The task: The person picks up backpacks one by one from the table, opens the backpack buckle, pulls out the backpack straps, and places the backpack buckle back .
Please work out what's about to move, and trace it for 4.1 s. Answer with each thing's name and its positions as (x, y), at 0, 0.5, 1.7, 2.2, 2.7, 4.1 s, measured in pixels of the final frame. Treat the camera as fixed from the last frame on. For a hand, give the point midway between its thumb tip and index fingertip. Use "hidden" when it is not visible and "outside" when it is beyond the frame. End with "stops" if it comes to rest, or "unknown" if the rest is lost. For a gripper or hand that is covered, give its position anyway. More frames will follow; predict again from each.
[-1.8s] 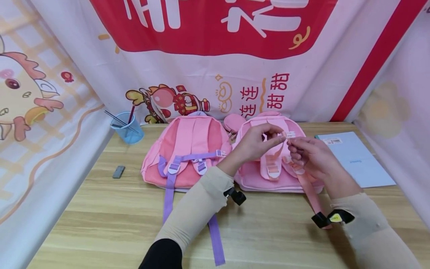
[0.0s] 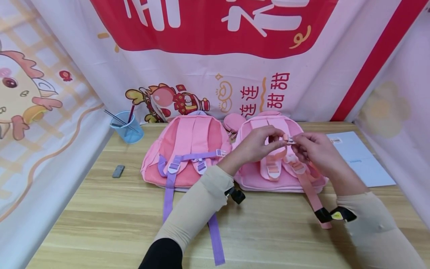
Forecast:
peach chest strap with buckle: (287, 142) (287, 142) (290, 141) (291, 142) (292, 141) (298, 159)
left hand: (281, 141) (282, 140) (285, 142) (283, 143) (284, 143) (276, 158)
right hand: (288, 139) (285, 139) (295, 135) (299, 133) (300, 132) (318, 154)

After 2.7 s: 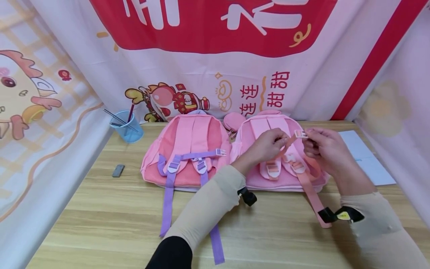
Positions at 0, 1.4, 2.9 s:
peach chest strap with buckle: (292, 140) (298, 158) (292, 157)
left hand: (284, 143) (276, 157) (261, 128)
right hand: (300, 131) (318, 153) (323, 132)

